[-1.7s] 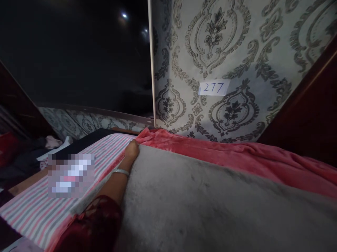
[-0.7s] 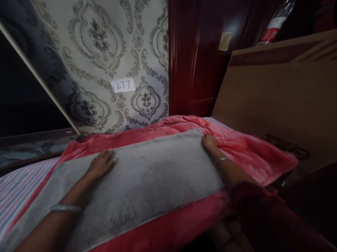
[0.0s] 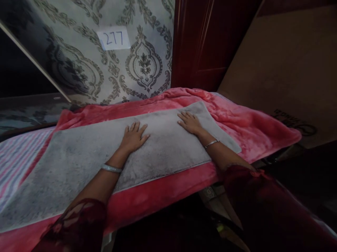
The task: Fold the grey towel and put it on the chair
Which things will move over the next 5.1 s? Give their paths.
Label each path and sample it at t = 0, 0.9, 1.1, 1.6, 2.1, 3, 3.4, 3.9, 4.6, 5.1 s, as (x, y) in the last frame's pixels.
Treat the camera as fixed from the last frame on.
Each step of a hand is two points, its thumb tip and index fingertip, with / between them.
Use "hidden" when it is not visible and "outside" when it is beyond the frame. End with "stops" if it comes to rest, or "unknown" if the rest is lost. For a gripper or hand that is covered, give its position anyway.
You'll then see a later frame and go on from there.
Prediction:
left hand: (148, 135)/(145, 126) (75, 159)/(70, 151) (71, 163)/(64, 154) (120, 172)/(119, 155) (126, 179)/(124, 159) (87, 189)/(74, 176) (87, 190)/(75, 177) (88, 191)/(75, 178) (82, 187)/(73, 175) (83, 187)/(73, 175)
right hand: (178, 122)/(178, 115) (188, 128)/(189, 121) (188, 128)/(189, 121) (161, 157)/(156, 144) (165, 163)/(159, 151) (99, 177)/(91, 165) (127, 138)/(127, 129) (115, 139)/(115, 133) (159, 135)/(158, 127) (192, 134)/(192, 125)

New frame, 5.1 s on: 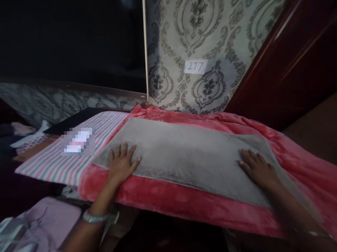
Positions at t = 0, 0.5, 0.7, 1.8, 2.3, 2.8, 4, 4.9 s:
grey towel: (187, 154) (187, 154) (187, 154) (187, 154) (184, 155) (197, 157) (203, 158) (206, 160)
left hand: (139, 158)/(134, 147) (118, 157)/(117, 149) (115, 159)/(114, 151) (113, 152)/(110, 146) (115, 145)/(110, 147) (171, 133)/(170, 132) (184, 172)/(193, 167) (190, 175)/(201, 173)
right hand: (241, 162)/(243, 153) (205, 160)/(203, 148) (140, 164)/(135, 152) (257, 161)/(261, 155) unknown

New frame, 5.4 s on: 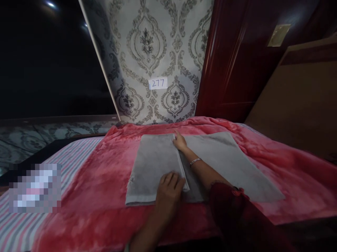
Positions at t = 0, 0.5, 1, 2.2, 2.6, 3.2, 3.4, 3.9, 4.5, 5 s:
grey towel: (194, 165) (199, 167) (203, 165) (202, 166) (201, 166) (165, 175) stops
left hand: (176, 188)/(184, 182) (182, 197)/(188, 187) (160, 195)/(157, 176) unknown
right hand: (173, 141)/(173, 131) (174, 143)/(175, 135) (160, 161)/(160, 150) (146, 151)/(135, 150) (143, 149)/(142, 152) unknown

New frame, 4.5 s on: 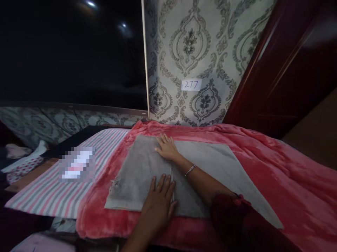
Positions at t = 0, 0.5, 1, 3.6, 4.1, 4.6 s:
grey towel: (183, 175) (185, 176) (183, 171) (163, 169) (158, 171) (154, 171)
left hand: (173, 202)/(176, 184) (166, 195)/(173, 188) (162, 154)/(163, 145) (158, 131)/(158, 128) unknown
right hand: (157, 148)/(158, 137) (152, 160)/(152, 149) (155, 218)/(145, 196) (148, 191)/(140, 178) (133, 197)/(125, 191) (123, 197)/(117, 195)

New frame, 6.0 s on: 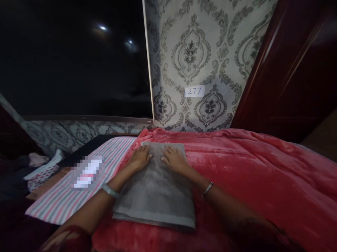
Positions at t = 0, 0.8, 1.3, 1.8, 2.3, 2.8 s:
grey towel: (158, 182) (160, 185) (159, 178) (198, 131) (202, 184) (199, 182)
left hand: (149, 156)/(149, 146) (146, 149)/(140, 145) (152, 137)/(148, 137) (157, 140)/(157, 128) (175, 186)/(177, 172) (194, 204)/(193, 183)
right hand: (162, 159)/(160, 150) (182, 151)/(184, 143) (180, 141)/(180, 143) (251, 140)/(250, 132) (238, 202)/(228, 182) (210, 210)/(200, 188)

